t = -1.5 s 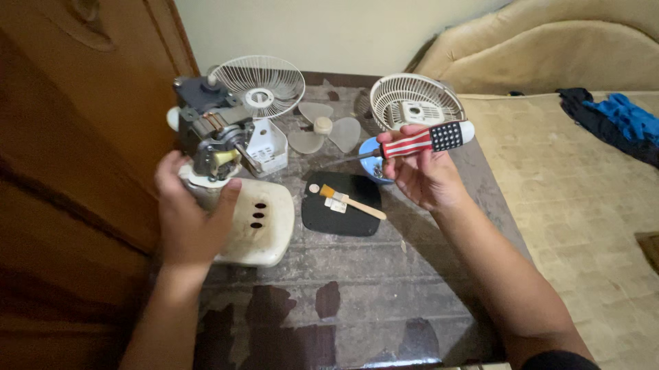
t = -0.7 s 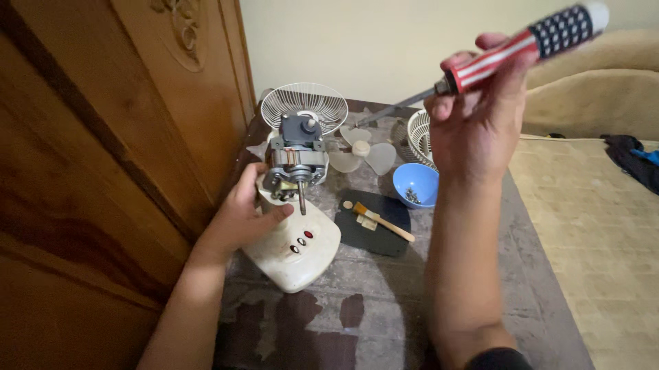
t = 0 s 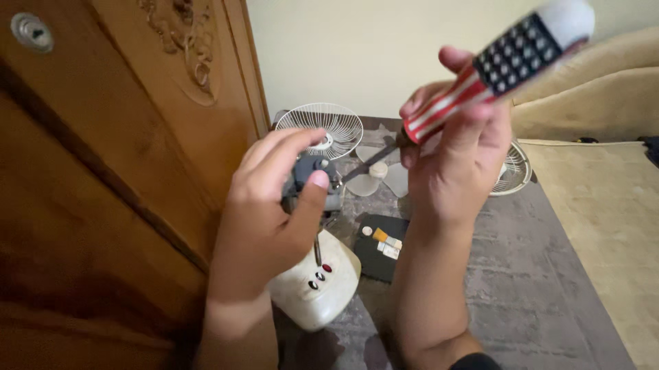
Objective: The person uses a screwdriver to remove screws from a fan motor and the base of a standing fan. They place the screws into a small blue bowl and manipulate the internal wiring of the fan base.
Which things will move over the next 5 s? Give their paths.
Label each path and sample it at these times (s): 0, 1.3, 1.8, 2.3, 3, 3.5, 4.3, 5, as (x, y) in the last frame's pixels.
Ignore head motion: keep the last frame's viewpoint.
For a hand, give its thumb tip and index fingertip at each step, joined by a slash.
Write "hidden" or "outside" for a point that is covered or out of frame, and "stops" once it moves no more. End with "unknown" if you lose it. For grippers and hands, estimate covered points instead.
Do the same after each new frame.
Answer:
American flag handle screwdriver: (463, 95) (461, 104) (421, 99) (393, 98) (385, 96) (376, 94) (402, 98) (375, 98)
white fan base with exposed motor: (314, 236) (318, 266) (316, 261) stops
left hand: (320, 174)/(319, 134) (355, 192)/(345, 137) (360, 186)/(353, 161) (348, 179)/(353, 166) (345, 178)/(349, 162) (346, 175)/(353, 163) (354, 181)/(349, 164) (351, 179)/(352, 168)
right hand: (488, 110)/(448, 67) (465, 138)/(441, 79) (381, 157)/(404, 110) (370, 157)/(365, 112) (365, 156)/(369, 109) (359, 150)/(361, 99) (356, 152)/(376, 106) (373, 153)/(370, 111)

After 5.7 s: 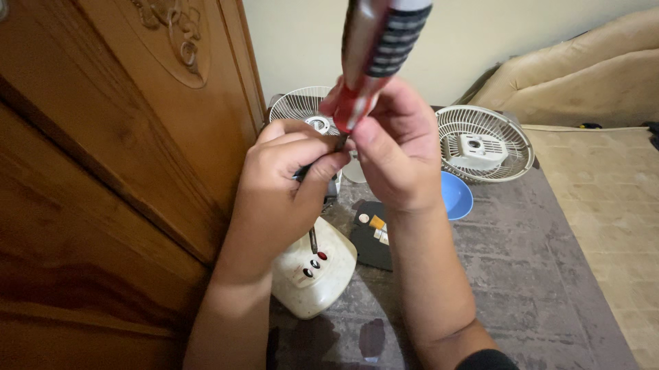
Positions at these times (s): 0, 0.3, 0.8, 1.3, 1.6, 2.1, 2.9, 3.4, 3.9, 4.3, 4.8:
American flag handle screwdriver: (369, 70) (405, 69) (379, 69) (388, 72) (385, 73) (381, 73) (394, 84) (398, 80) (381, 78) (378, 76) (389, 39)
left hand: (342, 157)/(348, 144) (348, 161)/(342, 143) (347, 164)/(340, 141) (343, 164)/(340, 140) (349, 161)/(345, 144) (352, 160)/(349, 144) (353, 164)/(337, 158) (347, 163)/(348, 152) stops
right hand: (362, 130)/(356, 85) (356, 119)/(396, 64) (359, 118)/(388, 90) (344, 137)/(369, 91) (382, 140)/(361, 87) (359, 125)/(376, 82) (391, 142)/(352, 80) (397, 142)/(356, 104) (379, 122)/(356, 96) (405, 132)/(360, 64) (378, 68)/(354, 47)

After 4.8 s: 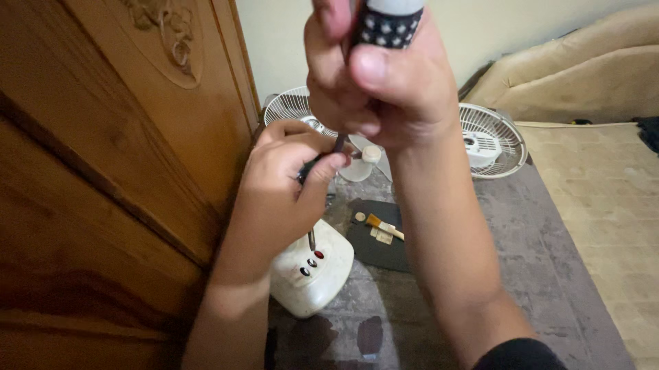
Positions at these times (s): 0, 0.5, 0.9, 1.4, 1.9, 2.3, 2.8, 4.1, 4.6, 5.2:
American flag handle screwdriver: (383, 36) (385, 71) (381, 67) (389, 68) (368, 73) (403, 39) (405, 56) (372, 77) (382, 59) (532, 116)
white fan base with exposed motor: (308, 236) (299, 231) (297, 234) (297, 235) (299, 234) (299, 233) (299, 236) (300, 235) (297, 231) (308, 221)
left hand: (341, 161)/(344, 149) (332, 202)/(320, 123) (333, 200)/(321, 125) (334, 196)/(319, 126) (335, 196)/(324, 128) (332, 202)/(325, 133) (334, 196)/(325, 127) (335, 196)/(326, 133) (334, 191)/(319, 134) (365, 201)/(334, 134)
right hand: (372, 66)/(347, 44) (481, 1)/(382, 26) (455, 32)/(358, 39) (459, 31)/(376, 34) (396, 34)/(385, 38) (383, 32)/(360, 16) (357, 33)/(374, 54) (401, 50)/(367, 58) (361, 40)/(374, 48) (577, 74)/(568, 63)

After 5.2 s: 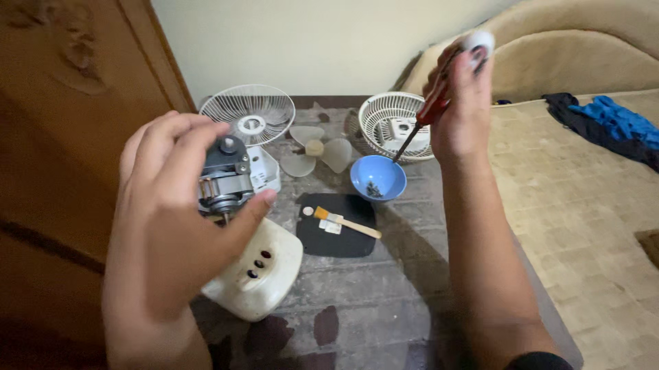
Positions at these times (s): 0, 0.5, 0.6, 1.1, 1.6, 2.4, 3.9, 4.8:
American flag handle screwdriver: (437, 101) (389, 127) (385, 131) (379, 137) (394, 133) (398, 132) (385, 142) (380, 149)
small metal screw: hidden hidden hidden hidden (373, 185) (357, 194) (355, 200) (354, 208)
left hand: (270, 197)/(224, 130) (382, 250)/(368, 219) (372, 251)/(359, 220) (366, 255)/(351, 227) (371, 222)/(356, 203) (365, 200)/(358, 196) (361, 203)/(353, 205) (358, 212)/(350, 210)
right hand: (466, 58)/(460, 49) (376, 117)/(385, 110) (374, 118)/(381, 112) (365, 124)/(373, 119) (397, 104)/(400, 103) (416, 99)/(409, 97) (395, 118)/(392, 106) (394, 134)/(380, 109)

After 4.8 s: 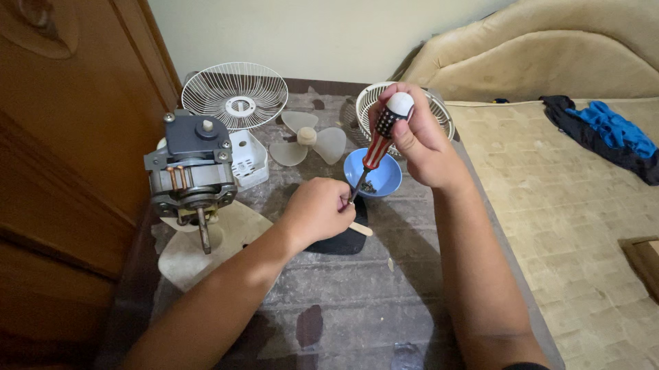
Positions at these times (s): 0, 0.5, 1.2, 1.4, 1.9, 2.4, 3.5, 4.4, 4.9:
American flag handle screwdriver: (380, 142) (372, 141) (444, 99) (440, 61) outside (275, 38) (252, 11) (118, 4) outside
white fan base with exposed motor: (202, 206) (202, 206) (202, 206) (202, 206) (202, 206) (185, 213) (195, 214) (188, 218) (188, 216)
small metal screw: (348, 203) (346, 205) (336, 191) (294, 151) (143, 122) hidden hidden hidden hidden
left hand: (351, 207)/(343, 205) (352, 207)/(341, 207) (350, 254)/(324, 198) (159, 169)/(166, 125) (31, 101)/(34, 61) (122, 110)/(125, 78) (159, 113)/(148, 108) (110, 99)/(114, 90) (124, 114)/(103, 106)
right hand: (396, 126)/(383, 97) (368, 144)/(373, 113) (466, 92)/(465, 62) (465, 60)/(471, 23) (280, 15)/outside (248, 84)/outside (214, 77)/outside (146, 93)/(140, 17) (131, 95)/(139, 29)

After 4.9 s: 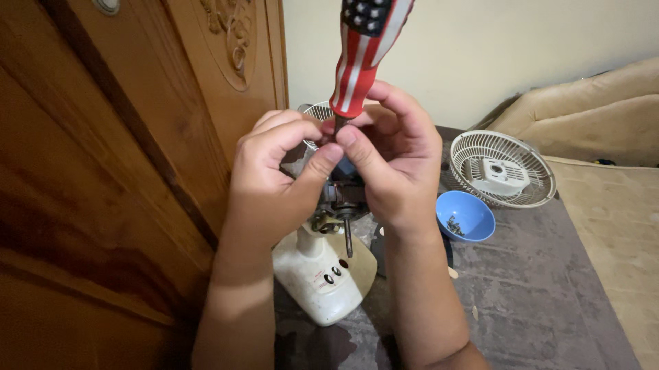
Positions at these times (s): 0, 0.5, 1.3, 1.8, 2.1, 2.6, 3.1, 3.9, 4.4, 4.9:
American flag handle screwdriver: (356, 70) (362, 63) (375, 45) (397, 35) (393, 63) (411, 83) (362, 60) (317, 23) (321, 46) (333, 57)
left hand: (340, 148)/(325, 141) (337, 150)/(336, 127) (333, 147)/(340, 150) (368, 211)/(344, 124) (362, 217)/(337, 119) (361, 220)/(349, 122) (351, 196)/(332, 129) (350, 192)/(319, 124) stops
right hand: (344, 135)/(363, 92) (345, 134)/(363, 89) (422, 53)/outside (371, 40)/outside (437, 39)/outside (466, 57)/outside (415, 12)/outside outside outside outside

